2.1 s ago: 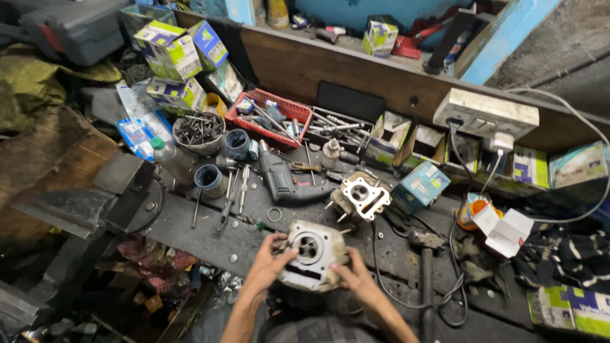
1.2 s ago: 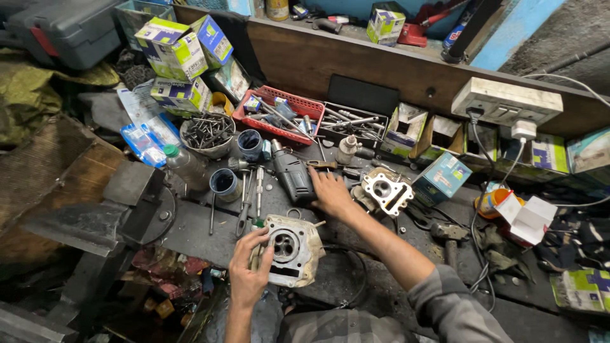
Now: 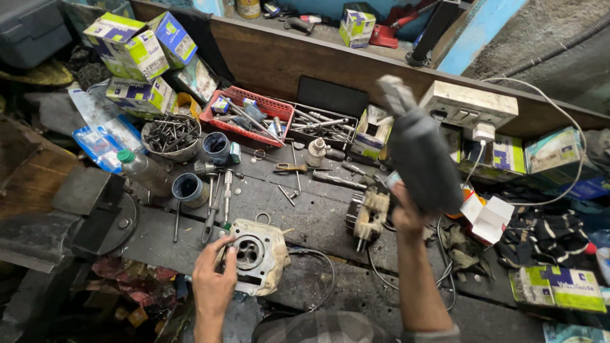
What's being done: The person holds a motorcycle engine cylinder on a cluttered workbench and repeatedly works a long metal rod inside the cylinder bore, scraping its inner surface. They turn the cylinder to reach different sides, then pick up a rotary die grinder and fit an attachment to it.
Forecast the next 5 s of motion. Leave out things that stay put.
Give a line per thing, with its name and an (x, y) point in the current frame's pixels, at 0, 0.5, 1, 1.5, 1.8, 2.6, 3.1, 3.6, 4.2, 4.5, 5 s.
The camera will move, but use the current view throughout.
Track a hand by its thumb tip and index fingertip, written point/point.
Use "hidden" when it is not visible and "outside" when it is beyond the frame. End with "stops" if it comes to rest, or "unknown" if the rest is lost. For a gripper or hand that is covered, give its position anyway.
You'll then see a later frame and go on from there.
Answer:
small cylinder head with shiny face: (369, 215) (379, 212) (365, 250) (344, 223) (350, 210) (336, 200) (326, 194) stops
grey corded electric drill: (421, 157) (466, 194) (491, 197) outside outside (466, 315) (404, 297) (369, 286) (367, 278) (367, 276) (362, 278)
short metal grinding bit: hidden hidden hidden hidden hidden hidden hidden hidden hidden (438, 215) (365, 227)
left hand: (234, 248)/(229, 236) (397, 227)/(365, 185) (366, 261)/(352, 224) (318, 218)/(332, 220) (337, 204)/(336, 197) (331, 191)/(324, 170) (363, 253)/(379, 268) (380, 275)/(377, 263) (383, 259)/(377, 261) (381, 260)/(374, 263) (381, 264)/(377, 258)
right hand: (393, 182)/(402, 179) (428, 216)/(429, 203) (456, 223)/(462, 218) outside outside (497, 334)/(507, 331) (432, 338)/(440, 312) (402, 290)/(401, 278) (414, 177)/(426, 189) (433, 217)/(422, 217) (367, 246)/(360, 233)

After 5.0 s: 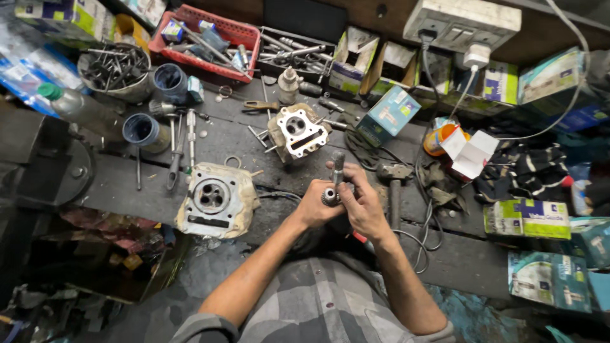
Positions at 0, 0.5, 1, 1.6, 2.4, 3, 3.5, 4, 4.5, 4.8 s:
short metal grinding bit: (337, 166) (332, 182) (330, 209) (315, 210) (315, 206) (322, 204) (327, 199) (333, 184) (336, 181) (340, 180)
left hand: (354, 203)/(350, 197) (350, 205)/(345, 195) (349, 196)/(338, 206) (344, 198)/(334, 212) (344, 195)/(334, 212) (348, 210)/(339, 211) (350, 206)/(344, 207) (354, 194)/(347, 200) (358, 190)/(347, 196) (360, 191)/(351, 195)
right hand: (339, 186)/(332, 173) (339, 199)/(342, 179) (350, 229)/(348, 210) (342, 240)/(343, 211) (343, 238)/(343, 212) (342, 238)/(341, 211) (342, 234)/(341, 206) (338, 227)/(336, 200) (337, 228)/(337, 196) (340, 228)/(345, 191)

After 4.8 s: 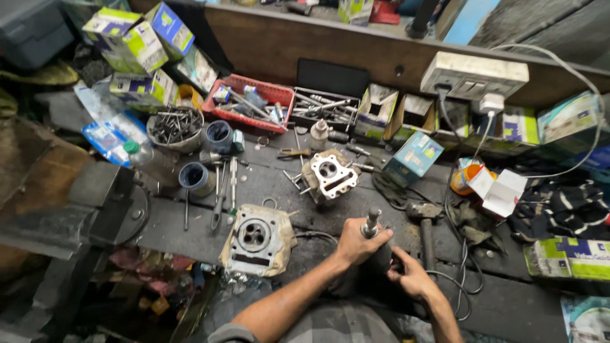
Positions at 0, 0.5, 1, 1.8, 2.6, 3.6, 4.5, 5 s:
short metal grinding bit: (373, 219) (375, 220) (377, 225) (352, 248) hidden (334, 221) (368, 220) (357, 230)
metal chuck key: hidden hidden hidden hidden hidden (467, 248) (383, 240) (380, 242)
left hand: (393, 230)/(384, 234) (397, 231)/(382, 237) (393, 234)/(385, 235) (379, 248)/(378, 249) (358, 243)/(357, 249) (354, 243)/(353, 226) (377, 254)/(368, 225) (393, 249)/(368, 219)
right hand: (374, 268)/(376, 231) (373, 268)/(371, 235) (378, 268)/(374, 239) (381, 274)/(380, 243) (429, 257)/(428, 248) (463, 261)/(467, 253) (383, 243)/(390, 224) (385, 188)/(380, 184)

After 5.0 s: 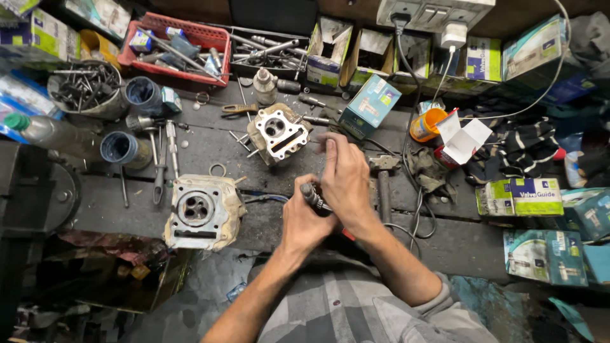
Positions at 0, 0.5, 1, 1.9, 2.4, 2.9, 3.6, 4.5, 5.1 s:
grey corded electric drill: (329, 221) (331, 221) (327, 220) (331, 225) (322, 227) (326, 227) (329, 224) (326, 193) (322, 196)
short metal grinding bit: (307, 191) (307, 191) (303, 192) (309, 190) (297, 210) (300, 211) (308, 199) (312, 160) (302, 154)
metal chuck key: (327, 204) (325, 204) (326, 209) (328, 217) (330, 221) (331, 226) (337, 215) (338, 175) (330, 176)
long steel rod tool: (316, 121) (316, 121) (316, 121) (316, 121) (309, 118) (338, 155) (379, 172) (526, 278) (353, 189)
left hand: (344, 207)/(318, 178) (343, 206)/(315, 182) (337, 209)/(310, 183) (337, 225)/(313, 186) (312, 223)/(311, 207) (321, 225)/(310, 208) (327, 212)/(311, 188) (318, 171)/(318, 155) (310, 172)/(308, 150)
right hand: (330, 144)/(326, 139) (325, 144)/(318, 141) (314, 156)/(308, 146) (330, 181)/(330, 184) (307, 115)/(298, 106) (340, 169)/(344, 176) (394, 192)/(386, 181) (413, 241)/(405, 232) (360, 206)/(362, 207)

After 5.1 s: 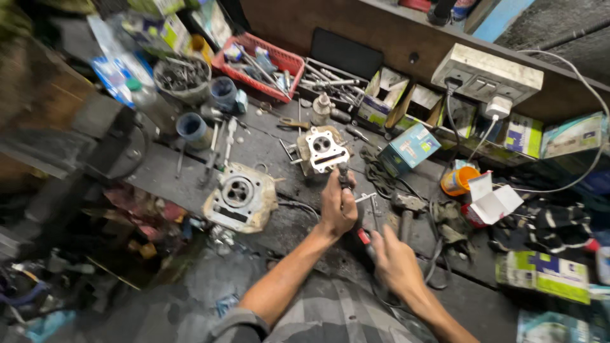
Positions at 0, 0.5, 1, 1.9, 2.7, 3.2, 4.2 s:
short metal grinding bit: (343, 172) (339, 173) (335, 174) (341, 172) (336, 182) stops
metal chuck key: (363, 198) (361, 199) (359, 201) (347, 207) (358, 210) stops
long steel rod tool: (377, 221) (382, 219) (370, 226) (386, 212) (383, 243) (371, 240) (369, 245)
left hand: (346, 190)/(349, 171) (343, 188)/(349, 178) (342, 188)/(348, 179) (349, 201)/(348, 178) (345, 195)/(347, 184) stops
right hand: (382, 236)/(384, 239) (386, 234)/(383, 235) (370, 238)/(369, 238) (362, 209)/(362, 205) (374, 246)/(366, 251) (371, 236)/(363, 246) (379, 234)/(372, 244)

